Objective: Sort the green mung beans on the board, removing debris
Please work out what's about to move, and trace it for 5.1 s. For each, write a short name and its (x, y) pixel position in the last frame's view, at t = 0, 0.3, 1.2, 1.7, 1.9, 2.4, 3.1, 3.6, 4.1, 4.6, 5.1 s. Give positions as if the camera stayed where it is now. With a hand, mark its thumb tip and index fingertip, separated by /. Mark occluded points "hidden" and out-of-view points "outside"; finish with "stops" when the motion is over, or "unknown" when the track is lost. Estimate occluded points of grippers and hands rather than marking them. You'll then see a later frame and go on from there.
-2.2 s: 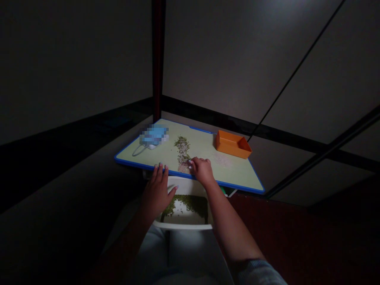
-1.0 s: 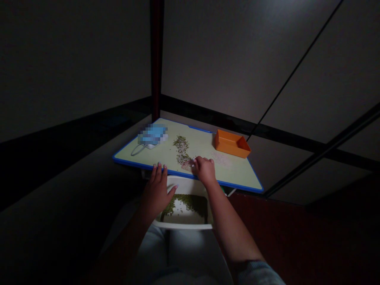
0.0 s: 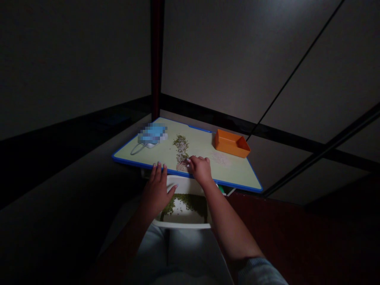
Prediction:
small clear pinkish plastic scraper: (183, 165) (187, 164) (202, 164) (205, 167) (205, 167) (205, 167) (203, 167) (203, 166) (205, 165) (205, 166) (210, 162)
right hand: (189, 161)/(189, 163) (195, 159)/(193, 161) (208, 160)/(206, 163) (212, 162)/(210, 165) (211, 163)/(209, 167) (212, 163)/(211, 167) (211, 163)/(209, 166) (210, 163)/(209, 166) (212, 162)/(211, 165) (212, 162)/(210, 165) (217, 160)/(216, 163)

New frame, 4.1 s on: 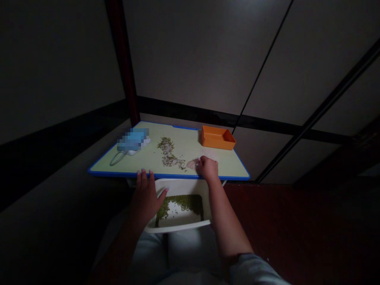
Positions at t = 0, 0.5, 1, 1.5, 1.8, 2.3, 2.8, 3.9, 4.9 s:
right hand: (200, 160)/(199, 163) (200, 160)/(199, 163) (204, 157)/(204, 160) (200, 158)/(198, 161) (197, 160)/(195, 163) (195, 161)/(194, 164) (194, 162)/(192, 165) (191, 162)/(190, 165) (203, 158)/(201, 160)

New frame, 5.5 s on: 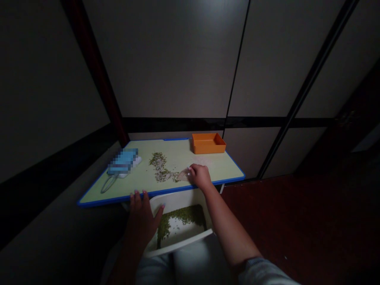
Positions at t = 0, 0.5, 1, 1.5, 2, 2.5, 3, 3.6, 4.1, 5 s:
small clear pinkish plastic scraper: (184, 174) (184, 177) (192, 170) (188, 172) (183, 179) (185, 176) (189, 174) (192, 170) (199, 165) (197, 163)
right hand: (189, 169)/(188, 172) (189, 171)/(189, 174) (199, 166)/(198, 168) (193, 167)/(193, 170) (189, 172)/(190, 175) (190, 171)/(191, 174) (195, 168)/(195, 171) (198, 166)/(198, 169) (204, 162)/(204, 165) (200, 161)/(203, 164)

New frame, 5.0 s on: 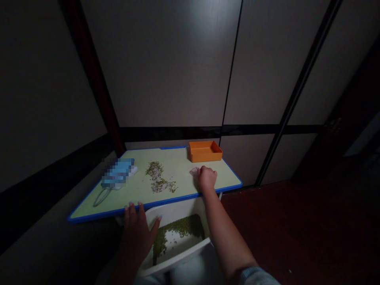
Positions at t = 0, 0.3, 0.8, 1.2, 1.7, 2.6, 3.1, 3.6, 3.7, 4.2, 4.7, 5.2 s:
small clear pinkish plastic scraper: (195, 172) (180, 180) (177, 182) (179, 183) (173, 186) (173, 188) (177, 185) (184, 183) (184, 184) stops
right hand: (198, 169)/(200, 172) (181, 177)/(185, 178) (180, 180)/(183, 180) (186, 179)/(184, 178) (180, 182)/(179, 184) (179, 184)/(177, 186) (185, 179)/(182, 181) (192, 179)/(185, 178) (191, 179)/(185, 178) (190, 179)/(185, 179) stops

